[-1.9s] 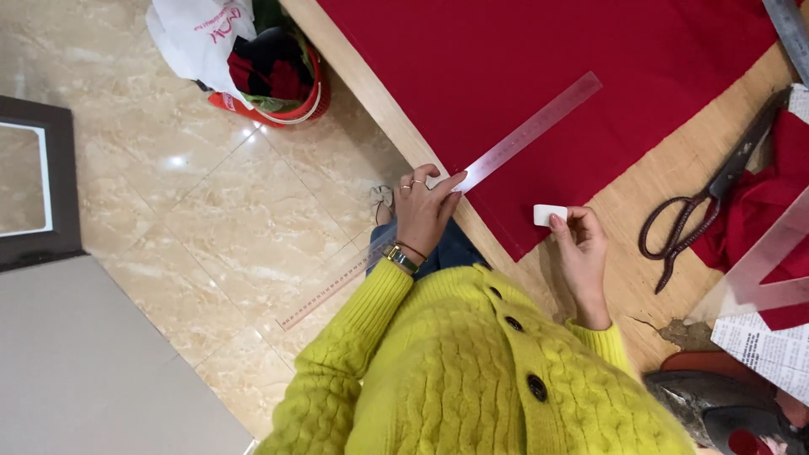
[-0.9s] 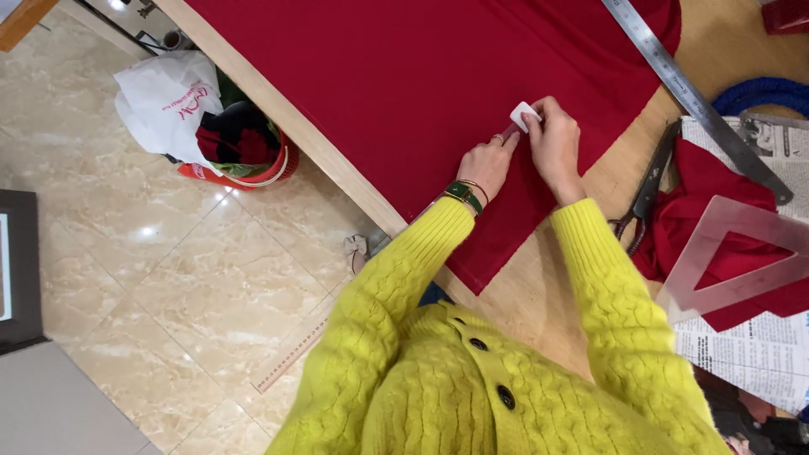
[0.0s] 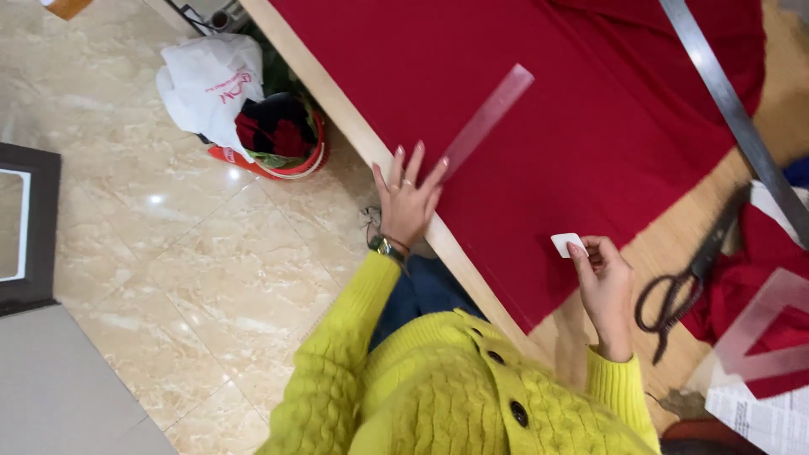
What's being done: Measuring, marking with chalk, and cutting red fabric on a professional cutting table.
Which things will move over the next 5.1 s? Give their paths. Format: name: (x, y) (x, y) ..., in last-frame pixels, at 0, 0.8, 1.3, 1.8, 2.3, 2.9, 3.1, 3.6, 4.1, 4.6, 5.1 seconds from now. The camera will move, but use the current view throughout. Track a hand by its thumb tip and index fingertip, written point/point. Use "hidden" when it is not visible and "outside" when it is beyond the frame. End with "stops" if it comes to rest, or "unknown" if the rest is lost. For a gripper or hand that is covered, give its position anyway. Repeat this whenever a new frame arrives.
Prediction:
clear plastic straight ruler: (399, 220) (322, 142) (325, 133) (332, 129) (336, 132) (340, 156) (345, 160) (354, 161) (349, 147) (327, 130) (254, 49)
white tailor's chalk: (568, 245) (400, 134) (407, 131) (412, 133) (420, 120) (481, 12) (476, 12) (468, 137) (417, 162) (384, 107) (333, 43)
left hand: (438, 186)/(448, 160) (355, 99)/(375, 90) (353, 85)/(374, 87) (360, 82)/(385, 81) (365, 85)/(385, 85) (431, 74)/(452, 57) (439, 73)/(464, 56) (436, 62)/(465, 53) (425, 66)/(448, 39) (342, 99)/(326, 87) (246, 52)/(247, 59)
right hand: (569, 246)/(576, 245) (400, 136)/(406, 134) (409, 134)/(413, 132) (414, 135)/(419, 134) (424, 120)/(429, 115) (481, 12)/(487, 11) (475, 13)/(479, 14) (473, 136)/(476, 139) (418, 161)/(422, 165) (383, 104)/(390, 106) (333, 38)/(340, 43)

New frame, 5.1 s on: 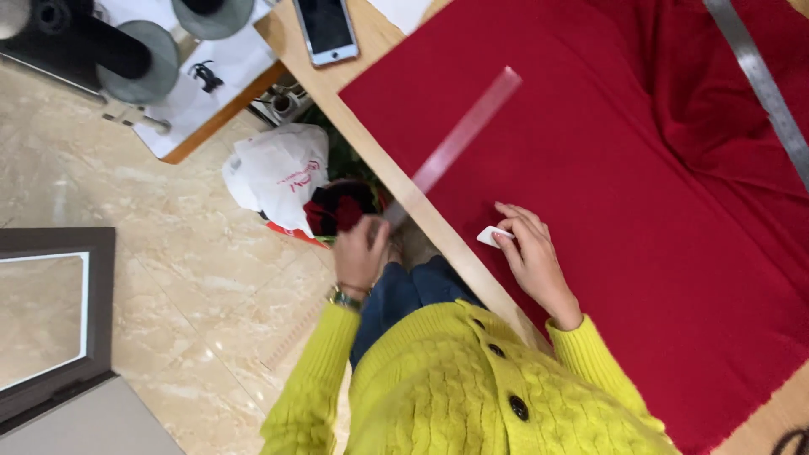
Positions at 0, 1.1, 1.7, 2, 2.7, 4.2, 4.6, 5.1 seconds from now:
clear plastic straight ruler: (392, 217) (331, 141) (334, 141) (335, 137) (346, 149) (600, 66) (538, 111) (557, 141)
white tailor's chalk: (493, 236) (414, 100) (418, 93) (420, 88) (499, 20) (510, 263) (602, 256) (617, 228)
left hand: (387, 225)/(383, 224) (340, 139)/(318, 138) (341, 143)/(320, 140) (340, 138)/(323, 120) (440, 84)/(449, 61) outside (513, 27)/(504, 51) (481, 67)/(464, 30)
right hand: (495, 234)/(499, 235) (414, 97)/(422, 100) (417, 90)/(423, 91) (418, 87)/(424, 88) (499, 18)/(505, 18) (514, 261)/(515, 260) (610, 256)/(613, 260) (627, 229)/(625, 231)

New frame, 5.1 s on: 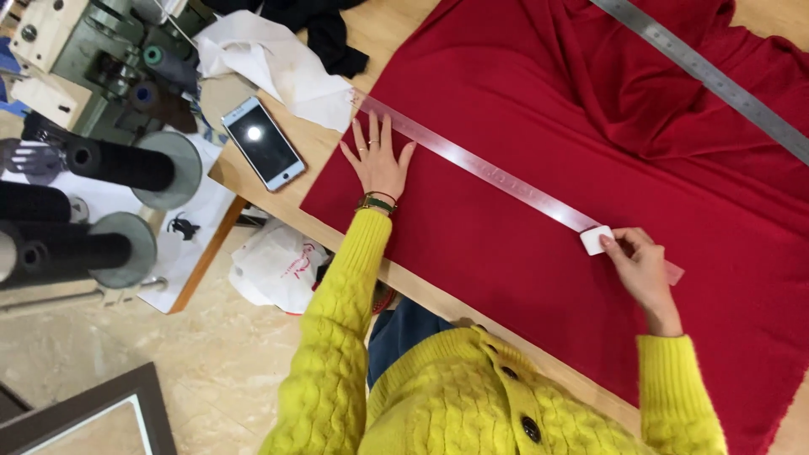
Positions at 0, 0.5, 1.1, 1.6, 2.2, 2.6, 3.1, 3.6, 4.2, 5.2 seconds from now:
white tailor's chalk: (595, 239) (642, 252) (668, 250) (664, 252) (663, 250) (666, 248) (540, 167) (376, 81) (574, 169) (646, 312)
left hand: (413, 142)/(386, 115) (410, 138)/(386, 109) (411, 134)/(390, 106) (411, 138)/(389, 108) (411, 137)/(389, 107) (411, 133)/(391, 104) (420, 137)/(394, 116) (430, 140)/(389, 107) (475, 164)/(469, 155) (523, 198)/(518, 170)
right hand: (604, 238)/(604, 238) (651, 253)/(651, 261) (678, 252)/(676, 251) (673, 256)/(671, 259) (673, 254)/(671, 257) (674, 251)/(673, 253) (548, 171)/(553, 167) (374, 82)/(380, 80) (575, 169)/(585, 171) (652, 317)/(652, 320)

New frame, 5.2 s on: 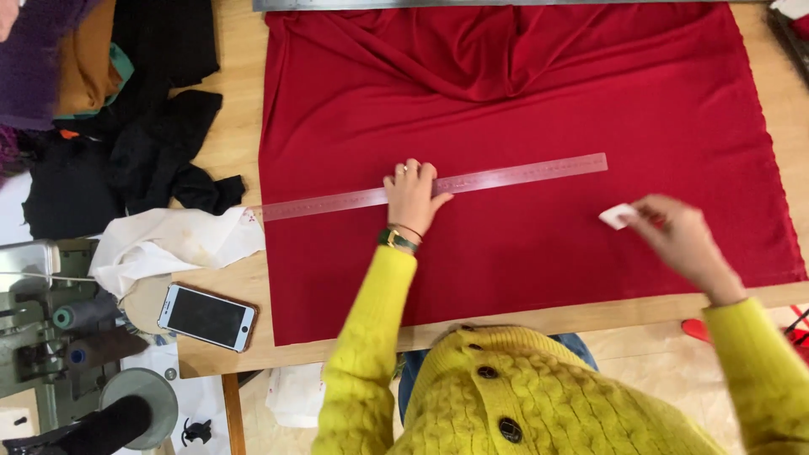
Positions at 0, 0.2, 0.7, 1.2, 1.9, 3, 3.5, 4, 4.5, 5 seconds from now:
clear plastic straight ruler: (430, 187) (438, 189) (576, 221) (608, 167) (598, 168) (597, 167) (593, 166) (593, 166) (603, 163) (606, 162)
white tailor's chalk: (617, 216) (596, 242) (678, 224) (695, 151) (786, 138) (792, 135) (787, 137) (794, 133) (579, 147) (554, 154)
left hand: (451, 196)/(429, 179) (454, 192)/(437, 188) (626, 225)/(617, 214) (550, 199)/(511, 182) (533, 192)/(495, 178) (534, 191)/(496, 178) (535, 192)/(497, 175) (537, 191)/(501, 177) (598, 187)/(567, 166) (607, 199)/(573, 170)
right hand: (624, 217)/(626, 218) (604, 244)/(607, 238) (682, 227)/(686, 222) (700, 152)/(702, 148) (797, 138)/(802, 140) (801, 136)/(802, 135) (798, 138)/(801, 136) (803, 133)/(803, 131) (583, 149)/(582, 139) (562, 158)/(563, 156)

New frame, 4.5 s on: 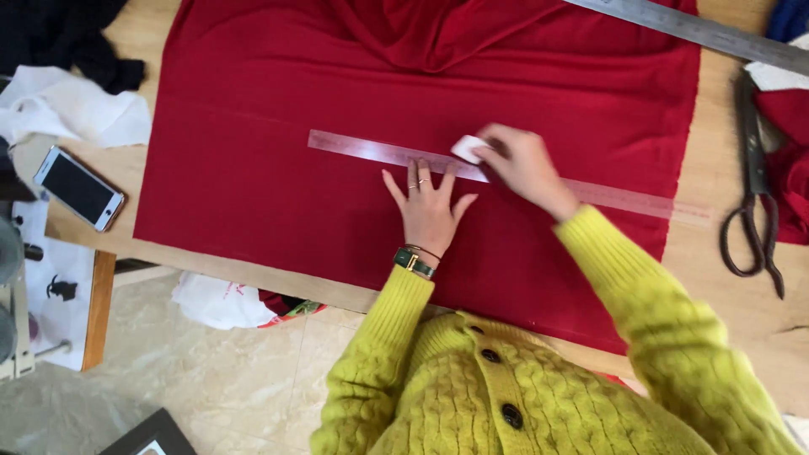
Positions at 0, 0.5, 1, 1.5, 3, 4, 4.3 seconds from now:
clear plastic straight ruler: (509, 177) (517, 178) (509, 177) (506, 182) (703, 196) stops
white tailor's chalk: (470, 149) (444, 147) (545, 154) (637, 186) (735, 265) outside outside
left hand: (475, 196)/(451, 164) (480, 212)/(459, 170) (569, 233)/(544, 189) (575, 233)/(568, 188) (472, 320)/(474, 292) (603, 344)/(610, 321) (612, 341)/(603, 316)
right hand: (474, 153)/(475, 142) (450, 154)/(453, 153) (547, 152)/(544, 147) (665, 178)/(650, 182) (740, 265)/(733, 268) outside outside

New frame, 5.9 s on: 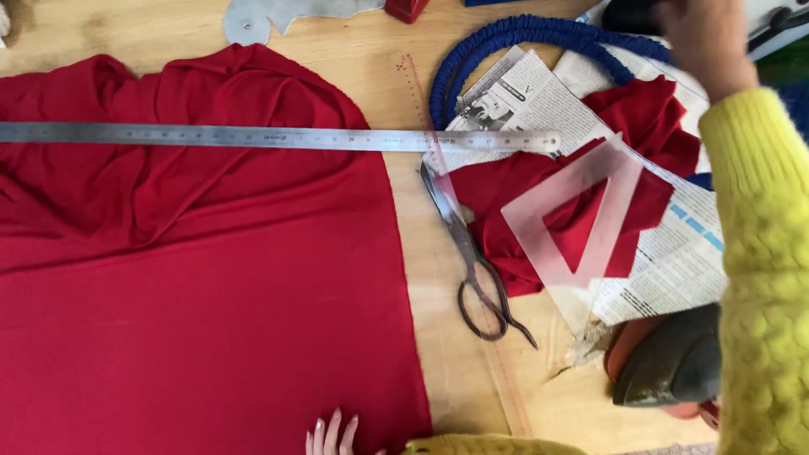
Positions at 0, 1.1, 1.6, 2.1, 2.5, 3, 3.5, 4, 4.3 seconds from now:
clear plastic straight ruler: (458, 240) (458, 240) (458, 240) (458, 240) (461, 256) (459, 281) (457, 315) stops
large dark tailor's scissors: (469, 253) (469, 253) (469, 248) (533, 396) outside outside (565, 417) outside outside
left hand: (382, 446)/(354, 418) outside/(371, 438) outside/(371, 437) outside/(427, 431) (497, 401)/(488, 354) outside outside outside outside
right hand: (666, 7)/(673, 1) (441, 382)/(448, 351) (491, 307)/(499, 290) outside/(560, 437) outside outside (590, 417)/(601, 444) outside outside

